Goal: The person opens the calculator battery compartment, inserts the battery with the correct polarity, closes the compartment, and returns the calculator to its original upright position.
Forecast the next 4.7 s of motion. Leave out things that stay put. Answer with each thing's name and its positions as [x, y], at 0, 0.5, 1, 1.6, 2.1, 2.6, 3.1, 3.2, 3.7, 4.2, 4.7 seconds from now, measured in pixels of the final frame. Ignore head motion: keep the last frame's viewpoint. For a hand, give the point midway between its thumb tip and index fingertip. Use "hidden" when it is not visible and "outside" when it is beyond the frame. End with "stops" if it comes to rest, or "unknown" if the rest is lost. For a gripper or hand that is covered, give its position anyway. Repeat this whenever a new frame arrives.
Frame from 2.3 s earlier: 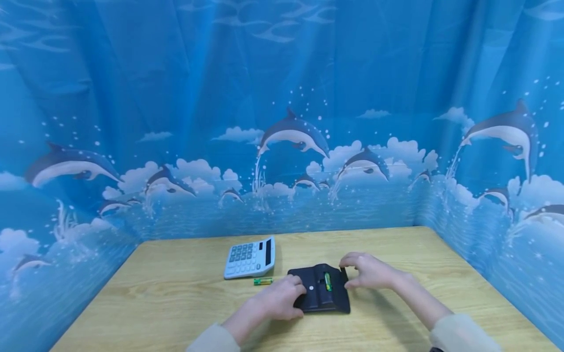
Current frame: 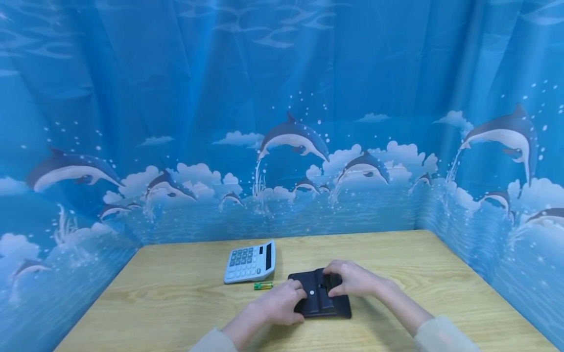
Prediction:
right hand: [324, 285] [326, 284] [327, 284] [328, 285] [327, 284] [328, 284] [327, 283] [327, 283] [328, 282] [328, 271] [329, 276]

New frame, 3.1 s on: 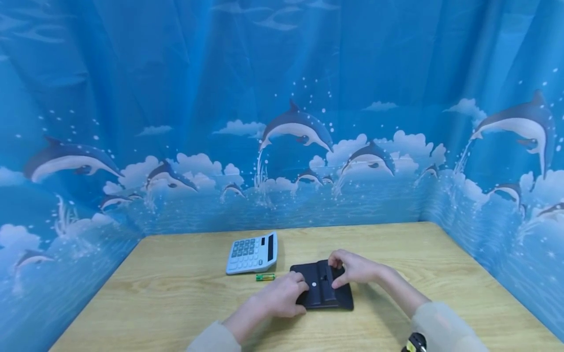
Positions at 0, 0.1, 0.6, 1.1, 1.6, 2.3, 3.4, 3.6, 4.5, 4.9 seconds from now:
right hand: [330, 277] [330, 276] [330, 276] [330, 265] [332, 270] [332, 279] stops

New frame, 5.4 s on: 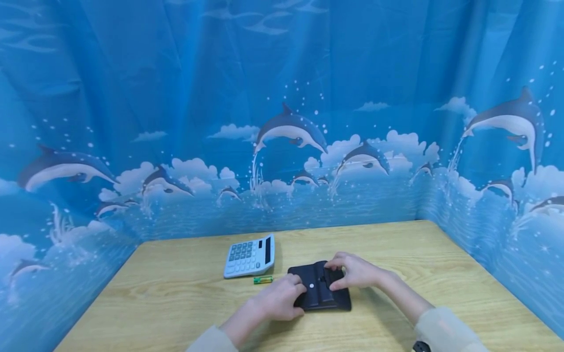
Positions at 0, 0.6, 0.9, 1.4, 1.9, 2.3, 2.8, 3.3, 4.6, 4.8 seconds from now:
left hand: [305, 305] [305, 305] [305, 305] [305, 305] [305, 305] [305, 305] [305, 305] [294, 305] stops
right hand: [326, 278] [331, 276] [330, 280] [331, 281] [331, 281] [331, 283] [331, 282] [341, 280] [351, 287] [351, 287]

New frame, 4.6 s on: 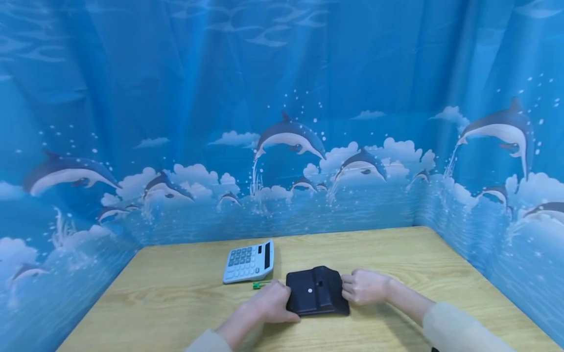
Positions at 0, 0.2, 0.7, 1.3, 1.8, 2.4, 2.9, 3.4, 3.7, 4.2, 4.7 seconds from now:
black calculator: [317, 291] [317, 292] [316, 291] [313, 288] [312, 284] [303, 269] [296, 266] [284, 268] [271, 267] [238, 284] [207, 308]
left hand: [293, 311] [292, 311] [291, 311] [285, 313] [285, 310] [284, 297] [283, 284] [268, 290] [255, 291] [218, 307] [186, 314]
right hand: [349, 291] [350, 291] [346, 290] [340, 286] [335, 280] [321, 257] [314, 245] [302, 242] [291, 240] [263, 258] [234, 282]

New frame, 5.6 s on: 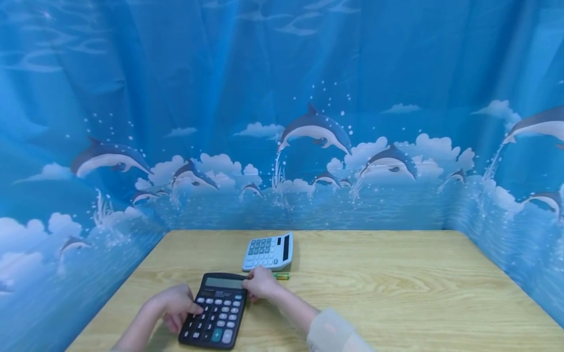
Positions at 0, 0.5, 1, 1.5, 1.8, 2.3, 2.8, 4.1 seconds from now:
light blue calculator: [269, 251] [269, 251] [269, 251] [269, 251] [269, 251] [269, 251] [260, 253] [268, 234]
left hand: [195, 312] [195, 312] [198, 298] [220, 265] [236, 246] [244, 250] [247, 256] [249, 232]
right hand: [242, 284] [242, 284] [245, 284] [263, 272] [276, 255] [289, 252] [287, 261] [298, 246]

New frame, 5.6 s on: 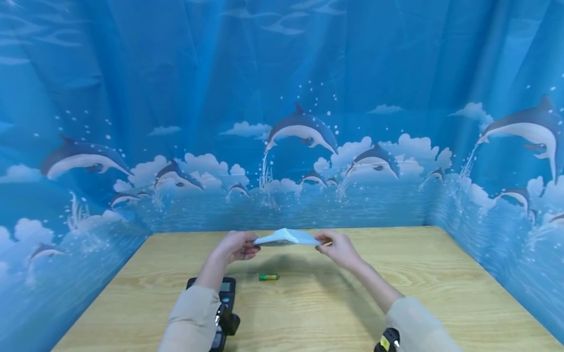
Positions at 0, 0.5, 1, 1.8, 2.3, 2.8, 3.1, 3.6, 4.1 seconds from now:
light blue calculator: [287, 238] [299, 246] [311, 258] [324, 274] [330, 285] [328, 290] stops
left hand: [257, 240] [267, 244] [281, 253] [298, 287] [302, 300] [300, 303] stops
right hand: [314, 244] [325, 247] [336, 251] [348, 262] [353, 272] [350, 276] [350, 276] [347, 277] [345, 275]

